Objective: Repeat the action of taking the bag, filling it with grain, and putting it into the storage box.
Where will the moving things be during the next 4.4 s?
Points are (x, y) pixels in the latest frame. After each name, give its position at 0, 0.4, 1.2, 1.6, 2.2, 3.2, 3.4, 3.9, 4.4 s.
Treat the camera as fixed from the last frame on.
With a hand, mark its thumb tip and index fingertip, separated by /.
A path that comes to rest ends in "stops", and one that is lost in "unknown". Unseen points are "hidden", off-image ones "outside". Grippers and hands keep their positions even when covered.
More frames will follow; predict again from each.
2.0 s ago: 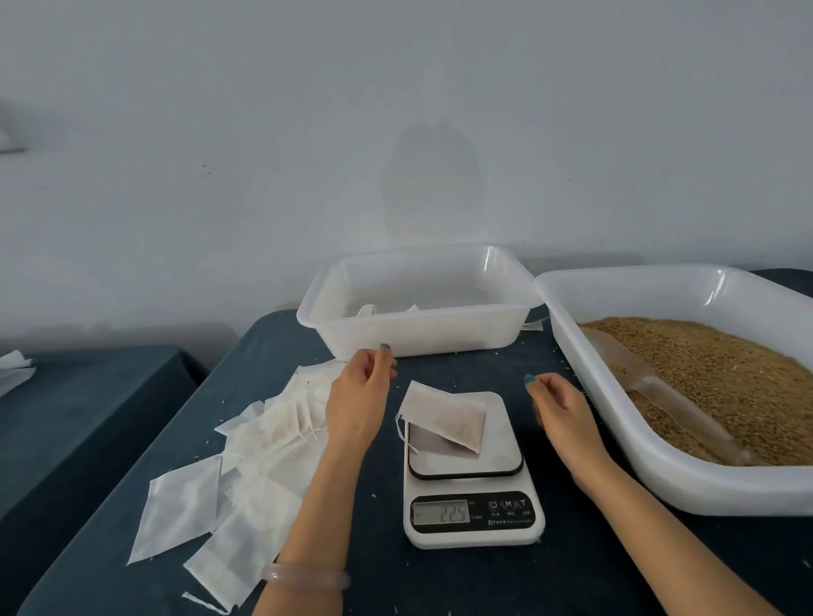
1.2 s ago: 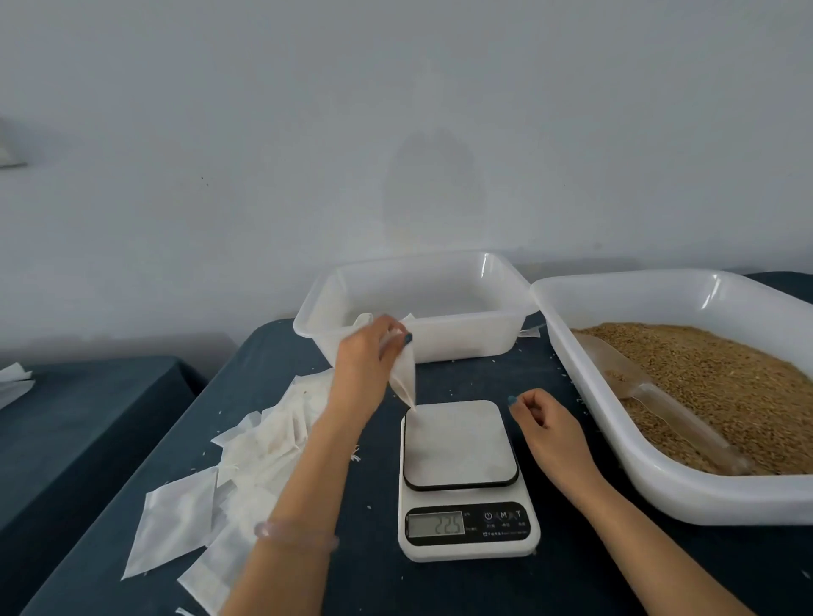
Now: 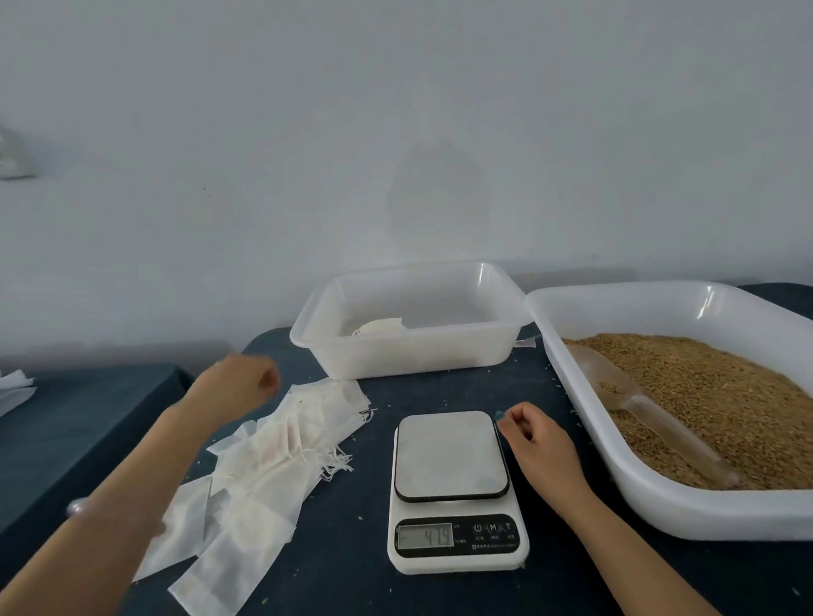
white drawstring filter bag: hidden (274, 453) (253, 409) (387, 369) (482, 418) (465, 426) (462, 431) (465, 428) (456, 426)
left hand: (264, 385)/(268, 390) (292, 459)/(280, 450) (223, 408)/(239, 407) (356, 368)/(366, 359) (492, 432)/(474, 407) (440, 396)/(439, 413) (439, 394)/(442, 412) (474, 407)/(457, 389) (453, 444)/(463, 394)
right hand: (496, 415)/(501, 431) (496, 417)/(502, 433) (494, 419)/(499, 432) (492, 410)/(498, 427) (491, 396)/(480, 412) (485, 410)/(499, 401) (487, 418)/(473, 409) (474, 410)/(478, 409) (464, 430)/(469, 422)

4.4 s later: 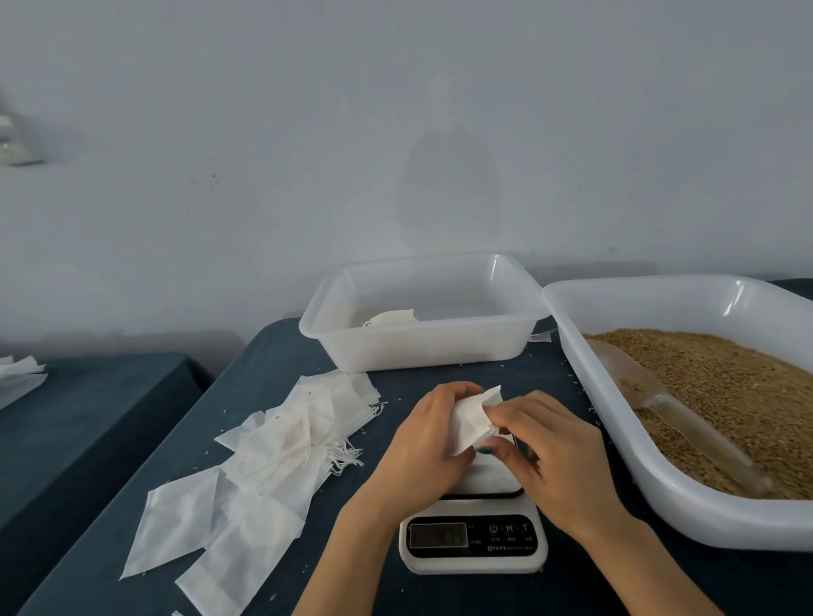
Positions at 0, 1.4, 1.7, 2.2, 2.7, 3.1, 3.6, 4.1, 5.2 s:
white drawstring filter bag: (471, 423) (454, 423) (452, 422) (451, 424) (453, 424) (448, 417) (435, 401) (426, 399) (440, 420)
clear plastic scoop: (656, 395) (659, 398) (649, 397) (651, 352) (626, 374) (630, 350) (641, 339) (563, 308) (508, 364)
left hand: (467, 441)/(479, 389) (467, 435)/(451, 414) (474, 432)/(451, 415) (467, 434)/(448, 418) (470, 436)/(450, 422) (467, 422)/(443, 421) (459, 405)/(449, 392) (444, 407)/(434, 394) (458, 435)/(448, 409)
right hand: (481, 428)/(486, 419) (664, 402)/(698, 408) (645, 395)/(672, 408) (677, 374)/(697, 328) (622, 388)/(624, 407) (629, 356)/(627, 366) (637, 344)/(639, 352) (597, 322)/(585, 325) (550, 344)/(517, 330)

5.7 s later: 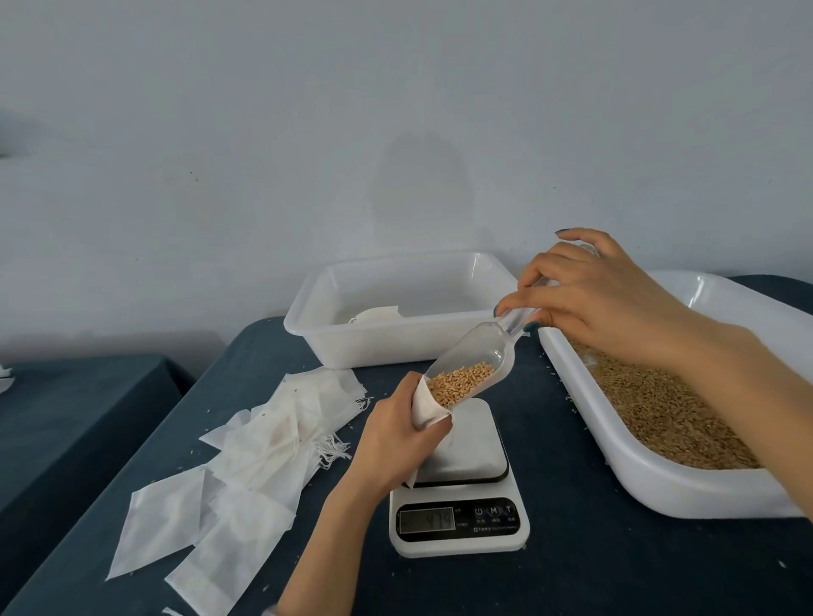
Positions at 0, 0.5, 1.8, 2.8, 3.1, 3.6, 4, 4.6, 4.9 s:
white drawstring filter bag: (427, 410) (420, 409) (447, 425) (441, 425) (446, 428) (416, 279) (429, 311) stops
clear plastic scoop: (493, 345) (506, 352) (621, 371) (634, 381) stops
left hand: (446, 419)/(438, 398) (441, 412)/(438, 397) (423, 390)/(431, 382) (400, 369)/(398, 402) (422, 392)/(411, 422) (389, 265)/(412, 246) (405, 314)/(426, 312) (289, 392)/(277, 392) (293, 416)/(283, 423)
right hand: (531, 321)/(503, 307) (549, 336)/(520, 325) (616, 349)/(625, 348) (515, 393)/(516, 410) (512, 395)/(515, 411) (507, 398)/(511, 414) stops

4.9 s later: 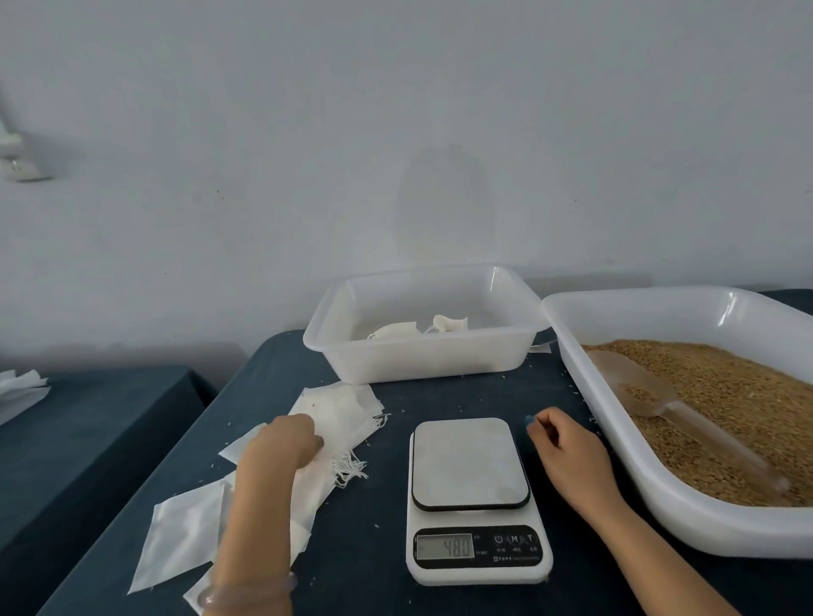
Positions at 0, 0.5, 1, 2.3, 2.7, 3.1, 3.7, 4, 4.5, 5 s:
white drawstring filter bag: hidden (289, 437) (357, 396) (470, 408) (470, 399) (472, 407) (452, 417) (450, 420) (441, 406) (443, 408)
left hand: (310, 432)/(301, 438) (278, 433)/(277, 429) (330, 383)/(341, 375) (452, 388)/(453, 394) (453, 386)/(457, 393) (482, 392)/(474, 370) (465, 440)/(466, 413) (464, 440)/(459, 411) (453, 417)/(444, 396) (452, 420)/(443, 399)
right hand: (525, 420)/(531, 438) (525, 421)/(531, 438) (522, 419)/(528, 435) (477, 408)/(489, 394) (468, 430)/(468, 403) (474, 411)/(469, 405) (459, 422)/(466, 416) (453, 427)/(464, 420) (648, 350)/(656, 344) (631, 395)/(662, 408)

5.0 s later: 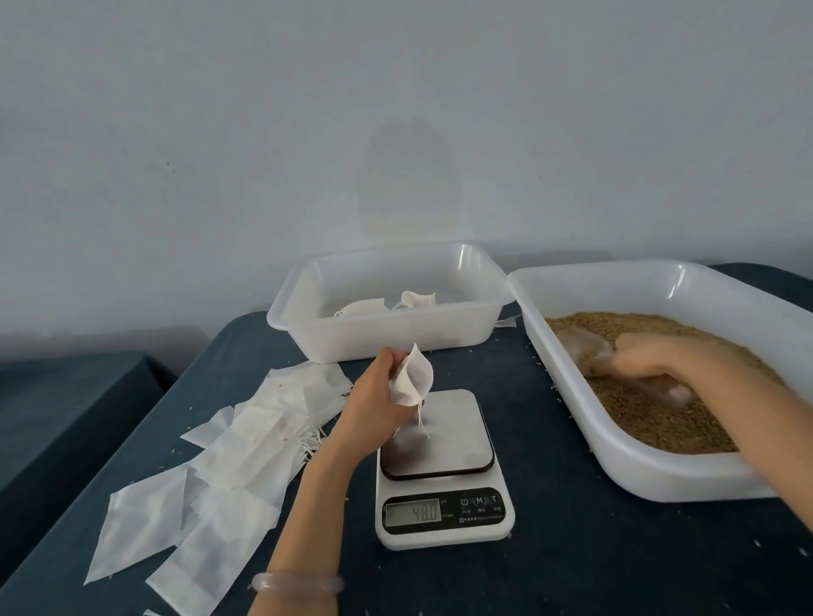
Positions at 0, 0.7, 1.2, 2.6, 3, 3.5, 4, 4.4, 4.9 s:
clear plastic scoop: (605, 361) (576, 341) (579, 303) (479, 346) (472, 342) (472, 334) (477, 331) (493, 331) (572, 302)
left hand: (420, 393)/(411, 372) (425, 397)/(417, 376) (421, 388)/(410, 377) (428, 404)/(415, 382) (433, 405)/(416, 380) (431, 400)/(418, 369) (428, 395)/(419, 366) (419, 383)/(425, 367) (401, 354)/(429, 352)
right hand: (589, 362)/(616, 373) (579, 348)/(578, 355) (587, 303)/(598, 334) (514, 325)/(489, 318) (504, 314)/(482, 307) (507, 307)/(485, 296) (510, 301)/(490, 296) (530, 313)/(509, 312) (599, 306)/(598, 319)

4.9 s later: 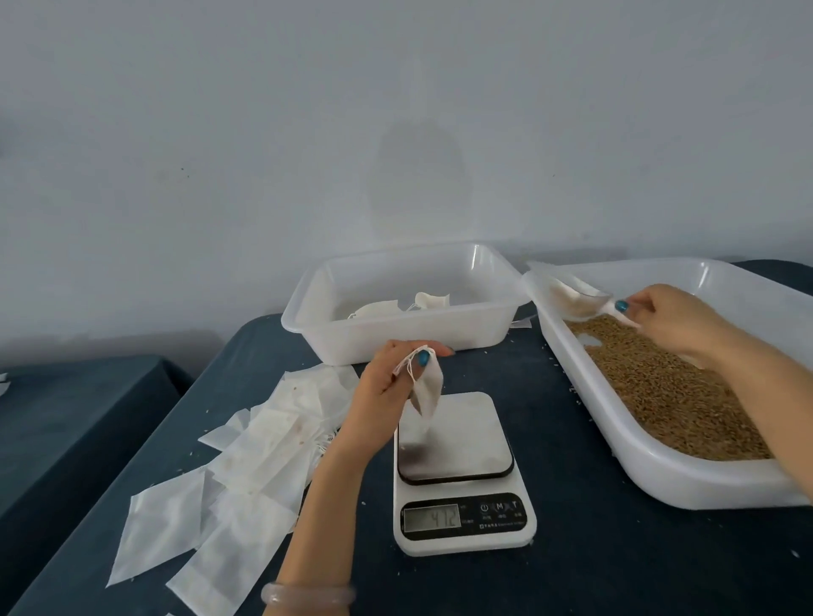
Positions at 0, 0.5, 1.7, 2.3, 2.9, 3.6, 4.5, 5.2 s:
white drawstring filter bag: (426, 387) (455, 420) (461, 423) (329, 303) hidden hidden hidden hidden
white drawstring filter bag: hidden hidden (263, 449) (263, 449) (263, 449) (252, 453) (330, 365) (450, 360)
clear plastic scoop: (592, 302) (629, 368) stops
left hand: (417, 357)/(446, 355) (422, 368)/(436, 363) (435, 380)/(418, 410) (297, 296)/(324, 277) (252, 392)/(241, 395) (228, 479)/(255, 442) (302, 361)/(305, 378) (418, 355)/(422, 362)
right hand: (619, 306)/(619, 319) (633, 360)/(660, 367) (507, 378)/(516, 385) (503, 383)/(513, 387) (503, 384)/(513, 389) (504, 387)/(513, 389) (497, 384)/(507, 386) (484, 378)/(488, 369)

